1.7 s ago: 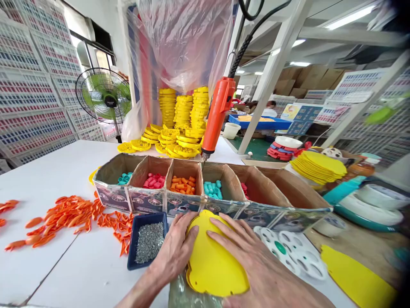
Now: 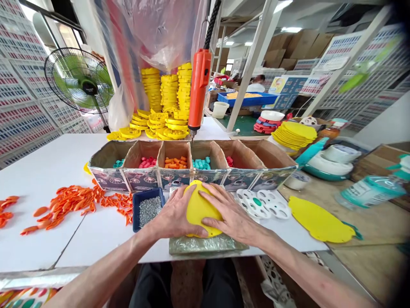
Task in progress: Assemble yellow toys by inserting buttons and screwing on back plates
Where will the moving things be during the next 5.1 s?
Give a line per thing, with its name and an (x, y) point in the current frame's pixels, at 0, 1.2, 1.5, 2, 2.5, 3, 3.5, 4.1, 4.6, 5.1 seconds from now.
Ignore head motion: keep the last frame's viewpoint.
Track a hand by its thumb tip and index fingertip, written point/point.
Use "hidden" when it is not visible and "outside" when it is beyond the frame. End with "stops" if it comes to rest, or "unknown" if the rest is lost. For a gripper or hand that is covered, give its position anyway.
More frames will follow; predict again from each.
orange electric screwdriver: (199, 90) (199, 90) (199, 90) (199, 90) (194, 90) (190, 85) hidden (157, 103) (168, 97) (210, 111)
small silver screws: hidden hidden hidden hidden (148, 207) (153, 206) (174, 202) (175, 204) (178, 205) hidden
left hand: (208, 237)/(202, 186) (164, 203)/(168, 199) (153, 216)/(155, 217) (154, 203)/(155, 210) (154, 196)/(157, 203) (159, 197)/(160, 206) (176, 205)/(177, 216) (179, 207)/(178, 219) (182, 207)/(179, 218) (188, 187)/(191, 192)
right hand: (203, 220)/(198, 192) (220, 190)/(217, 174) (210, 135)/(215, 121) (197, 121)/(203, 111) (183, 113)/(188, 107) (185, 108)/(188, 97) (158, 128)/(168, 99) (162, 141)/(171, 119) (168, 136)/(178, 103) (194, 132)/(205, 113)

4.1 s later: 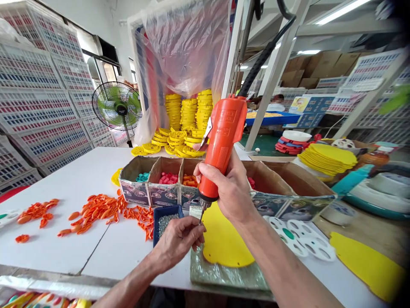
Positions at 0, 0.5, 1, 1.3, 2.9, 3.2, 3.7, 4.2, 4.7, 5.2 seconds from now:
orange electric screwdriver: (221, 148) (229, 146) (244, 143) (241, 148) (237, 150) (258, 140) (259, 146) (257, 148) (262, 148) (263, 150)
small silver screws: (201, 224) (202, 225) hidden hidden hidden hidden (218, 212) stops
left hand: (205, 227)/(203, 240) (207, 228)/(204, 240) (212, 207)/(214, 213) (217, 207)/(218, 215) (216, 205)/(218, 211) (215, 208)/(216, 212) (219, 215)/(220, 219) (221, 215)/(222, 223) stops
right hand: (199, 165)/(208, 146) (206, 162)/(215, 134) (223, 155)/(233, 139) (223, 158)/(232, 146) (221, 161)/(229, 147) (231, 154)/(243, 136) (230, 161)/(241, 145) (230, 162)/(240, 148) (233, 162)/(244, 147) (233, 163)/(244, 151)

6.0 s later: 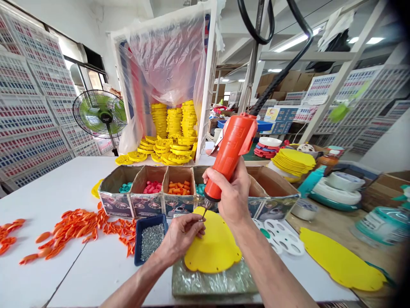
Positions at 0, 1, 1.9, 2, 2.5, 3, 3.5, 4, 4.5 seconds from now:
orange electric screwdriver: (229, 157) (243, 166) (243, 170) (243, 170) (242, 172) (257, 158) (247, 166) (249, 168) (249, 169)
small silver screws: (202, 219) hidden hidden hidden hidden hidden (220, 231) stops
left hand: (203, 223)/(205, 224) (219, 233)/(227, 236) (219, 234)/(225, 239) (219, 234)/(225, 239) (219, 234)/(226, 237) (219, 231)/(223, 236) (222, 235)/(221, 240) (220, 234)/(224, 235) (222, 236)/(224, 239)
right hand: (208, 169)/(219, 149) (227, 177)/(235, 162) (226, 180)/(233, 166) (226, 181)/(233, 166) (224, 184)/(231, 171) (233, 175)/(242, 161) (226, 180)/(233, 161) (229, 183)/(237, 162) (228, 183)/(234, 166)

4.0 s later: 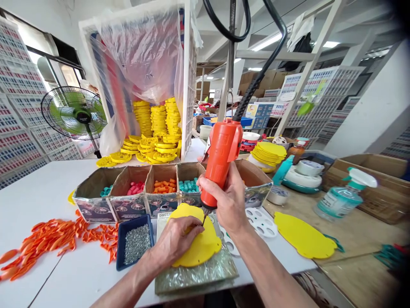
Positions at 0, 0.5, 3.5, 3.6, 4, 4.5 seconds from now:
orange electric screwdriver: (219, 163) (218, 164) (236, 187) (237, 180) (249, 152) (229, 158)
right hand: (201, 179)/(209, 158) (200, 179)/(205, 162) (218, 210)/(221, 188) (218, 202)/(224, 177) (223, 173)/(234, 147) (208, 175)/(214, 159)

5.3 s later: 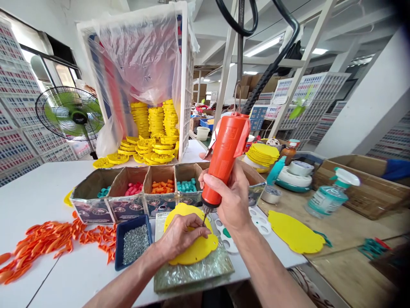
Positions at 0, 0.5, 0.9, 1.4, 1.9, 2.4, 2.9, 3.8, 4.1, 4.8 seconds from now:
orange electric screwdriver: (224, 159) (222, 159) (222, 159) (216, 182) (213, 195) (214, 199) (214, 199) (212, 203) (211, 198) (210, 166)
small silver screws: (203, 225) (198, 222) (199, 222) hidden hidden hidden hidden hidden hidden (192, 239)
left hand: (209, 231)/(208, 235) (209, 228)/(206, 235) (209, 229)/(205, 234) (196, 223)/(193, 229) (197, 223)/(194, 229) (194, 224)/(192, 229) (195, 224)/(193, 230) (194, 225)/(189, 231) (196, 224)/(193, 229) (196, 244)/(192, 244)
right hand: (204, 175)/(211, 161) (201, 174)/(210, 160) (201, 174)/(210, 162) (195, 206)/(203, 179) (193, 219)/(197, 197) (193, 223)/(197, 200) (194, 221)/(198, 201) (191, 226)/(195, 208) (193, 220)/(196, 199) (189, 186)/(198, 163)

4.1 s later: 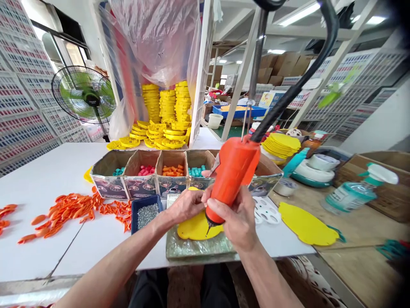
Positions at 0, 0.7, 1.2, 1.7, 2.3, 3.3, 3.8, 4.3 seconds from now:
orange electric screwdriver: (231, 179) (235, 145) (230, 152) (230, 153) (229, 153) (230, 150) (226, 147) (225, 146)
small silver screws: hidden (203, 218) (203, 217) (202, 217) (200, 216) (202, 213) (198, 211) (197, 211)
left hand: (207, 205)/(204, 210) (207, 223)/(203, 222) (206, 221)/(204, 222) (207, 223)/(203, 224) (205, 222)/(200, 223) (198, 215)/(206, 216) (199, 214)/(205, 220) (197, 213)/(200, 220)
right hand: (210, 199)/(214, 179) (210, 164)/(221, 142) (207, 169)/(214, 149) (208, 168)/(215, 148) (207, 168)/(215, 147) (207, 164)/(216, 144) (204, 162)/(212, 149) (202, 161)/(211, 144)

